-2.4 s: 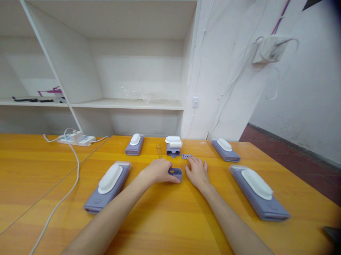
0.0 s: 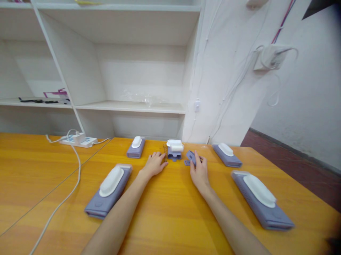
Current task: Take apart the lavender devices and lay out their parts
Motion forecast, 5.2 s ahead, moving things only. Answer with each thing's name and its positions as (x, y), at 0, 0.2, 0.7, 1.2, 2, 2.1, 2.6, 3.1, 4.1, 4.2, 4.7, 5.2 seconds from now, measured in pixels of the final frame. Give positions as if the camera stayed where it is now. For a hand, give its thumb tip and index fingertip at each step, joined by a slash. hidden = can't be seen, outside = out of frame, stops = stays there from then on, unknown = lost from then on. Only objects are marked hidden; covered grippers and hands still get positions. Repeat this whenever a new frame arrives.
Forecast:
flat lavender slotted plate: (188, 163) (188, 163) (188, 163) (189, 164) (176, 165) stops
lavender device body: (261, 200) (261, 200) (261, 200) (261, 200) (261, 200) (261, 200) (252, 200) (191, 207) (174, 187) (174, 187) (173, 184) (171, 182)
clear plastic cap: (240, 174) (240, 174) (240, 174) (240, 174) (240, 174) (240, 174) (238, 173) (197, 179) (186, 186) (186, 186) (196, 179) (193, 182)
white roller head: hidden hidden hidden hidden hidden hidden hidden (196, 181) (185, 187) (185, 187) (184, 182) (182, 180)
white oval attachment: (259, 190) (259, 190) (259, 190) (259, 190) (259, 190) (259, 190) (247, 181) (192, 195) (177, 180) (176, 180) (173, 176) (170, 175)
lavender end cap: (277, 220) (277, 220) (277, 220) (277, 220) (277, 220) (277, 220) (266, 221) (186, 225) hidden hidden hidden hidden
left hand: (168, 163)/(167, 156) (167, 163)/(166, 155) (166, 162)/(165, 157) (166, 162)/(166, 157) (165, 160)/(165, 153) (165, 160)/(165, 153) (166, 158)/(164, 150) (165, 155)/(165, 149) (174, 169)/(170, 172) (174, 169)/(171, 173) (172, 167)/(167, 171) (179, 189)/(167, 174)
right hand: (192, 161)/(195, 152) (190, 156)/(192, 152) (185, 158)/(186, 152) (186, 168)/(186, 166) (174, 178)/(175, 168) (183, 182)/(182, 171) (238, 179)/(251, 186) (209, 191)/(199, 178) (178, 197)/(177, 172) (178, 198)/(176, 173) (192, 180)/(195, 170) (186, 195)/(189, 171)

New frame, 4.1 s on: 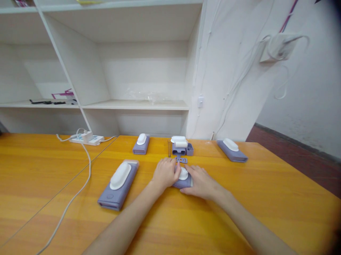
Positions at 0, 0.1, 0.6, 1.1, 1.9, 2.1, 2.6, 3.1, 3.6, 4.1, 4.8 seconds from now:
clear plastic cap: (191, 180) (191, 180) (201, 173) (198, 175) hidden hidden hidden hidden hidden hidden hidden
white roller head: (190, 181) (190, 181) (189, 176) (188, 174) (189, 183) (189, 181) (192, 183) stops
white oval attachment: (182, 174) (182, 174) (179, 170) (176, 169) (176, 175) stops
left hand: (179, 163)/(176, 167) (179, 164)/(176, 167) (177, 162)/(172, 166) (184, 182)/(172, 169) (178, 178)/(171, 172) (177, 176)/(170, 172) (181, 194)/(176, 169) (183, 196)/(175, 171) (183, 195)/(176, 167) (181, 193)/(174, 169) (181, 194)/(175, 170)
right hand: (184, 190)/(182, 167) (183, 191)/(181, 168) (197, 174)/(200, 165) (192, 188)/(193, 165) (183, 198)/(190, 176) (183, 192)/(189, 174) (187, 193)/(192, 177) (190, 194)/(194, 177) (189, 193)/(194, 177) (186, 192)/(191, 174) (187, 193)/(193, 178)

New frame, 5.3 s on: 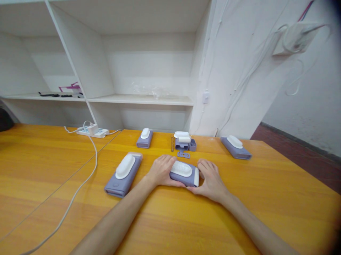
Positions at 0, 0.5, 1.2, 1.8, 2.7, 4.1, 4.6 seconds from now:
lavender device body: (182, 175) (180, 171) (180, 168) (180, 168) (183, 175) (180, 174) (182, 177)
white roller head: (197, 177) (197, 170) (213, 160) (206, 166) (210, 166) stops
left hand: (184, 188)/(177, 163) (184, 181)/(176, 158) (185, 179)/(175, 157) (185, 180)/(176, 157) (184, 183)/(179, 164) (191, 171)/(190, 164) (193, 176)/(180, 153)
right hand: (189, 187)/(196, 173) (189, 180)/(197, 164) (209, 161)/(213, 155) (203, 165)/(207, 158) (187, 187)/(191, 160) (184, 190)/(189, 162) (183, 188)/(191, 160)

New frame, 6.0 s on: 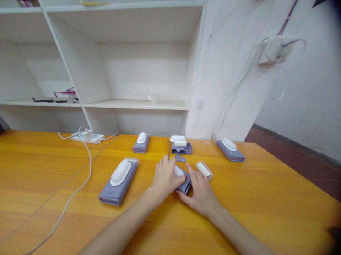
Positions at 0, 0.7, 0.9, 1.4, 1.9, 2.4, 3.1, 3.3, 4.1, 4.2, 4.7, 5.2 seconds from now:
lavender device body: (180, 181) (178, 179) (177, 183) (178, 180) (177, 182) (179, 182) (184, 181) (186, 180) (186, 163) stops
white oval attachment: (178, 171) (169, 158) (174, 164) (212, 161) (212, 167) stops
lavender end cap: hidden hidden hidden (159, 168) (163, 170) (164, 177) (166, 180) (172, 195) (186, 183) (186, 183) (187, 183) (189, 181)
left hand: (183, 175)/(177, 162) (175, 160)/(167, 147) (182, 169)/(175, 152) (191, 188)/(183, 163) (186, 204)/(177, 173) (177, 194)/(169, 164) (180, 192)/(173, 163) (180, 180)/(179, 174) (188, 159)/(179, 157) (189, 160)/(179, 157) (188, 158)/(181, 154) (188, 155)/(182, 153)
right hand: (181, 189)/(185, 166) (179, 192)/(186, 165) (180, 192)/(188, 165) (211, 165)/(213, 160) (213, 167)/(215, 164) (192, 183)/(191, 171) (191, 191)/(197, 166) (196, 179)/(207, 161) (183, 183)/(181, 176) (183, 183)/(181, 177) (186, 179)/(182, 173) (188, 180)/(184, 171)

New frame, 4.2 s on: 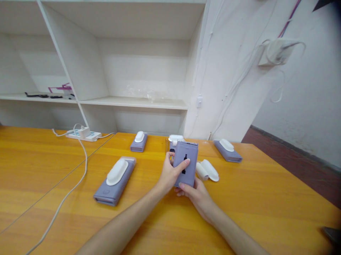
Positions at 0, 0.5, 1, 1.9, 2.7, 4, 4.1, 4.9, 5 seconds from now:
lavender device body: (185, 163) (184, 162) (185, 162) (181, 164) (173, 152) (172, 183) (171, 183) (170, 180) (170, 180)
lavender end cap: (184, 183) (185, 183) (187, 182) (184, 183) (176, 184) (193, 170) (192, 171) (189, 180) (190, 175)
metal coil spring: hidden hidden hidden hidden (175, 174) (174, 147) (172, 147) (161, 131) (164, 130)
flat lavender slotted plate: hidden hidden hidden hidden hidden (183, 136) (179, 138) (156, 122) (166, 119)
left hand: (188, 160)/(178, 157) (187, 158)/(179, 154) (187, 155)/(181, 153) (185, 147)/(178, 148) (175, 138)/(168, 142) (182, 168)/(175, 164) (180, 168)/(174, 164) (175, 138)/(173, 137) (168, 138)/(167, 133)
right hand: (181, 184)/(179, 177) (184, 179)/(180, 173) (186, 180)/(182, 171) (183, 182)/(180, 174) (173, 186)/(175, 179) (190, 172)/(196, 166) (189, 172)/(195, 166) (187, 182)/(192, 167) (188, 181)/(193, 169)

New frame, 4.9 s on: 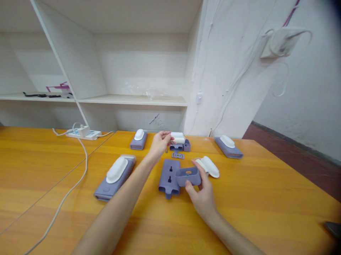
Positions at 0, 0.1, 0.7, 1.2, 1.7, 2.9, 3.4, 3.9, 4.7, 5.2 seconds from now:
lavender device body: (170, 177) (170, 177) (170, 177) (170, 177) (170, 177) (184, 171) (244, 176) (248, 178) (261, 186) (261, 186)
lavender end cap: (188, 176) (189, 171) (184, 169) stops
metal coil spring: (160, 127) (163, 126) (181, 163) (170, 154) (154, 172) hidden (141, 164) stops
flat lavender slotted plate: (155, 119) (165, 115) (192, 169) (196, 164) (200, 182) hidden (203, 189) stops
left hand: (174, 135)/(172, 133) (168, 135)/(166, 130) (177, 165)/(180, 161) (174, 152)/(172, 158) (164, 156)/(157, 157) (182, 154)/(180, 159) (160, 183)/(162, 174) (163, 188)/(164, 181) stops
right hand: (187, 178)/(191, 163) (188, 177)/(193, 165) (197, 165)/(189, 164) (191, 166)/(195, 154) (189, 172)/(187, 164) (178, 181)/(190, 153) (241, 180)/(248, 166) (246, 181)/(248, 169) (212, 168)/(204, 157) unknown

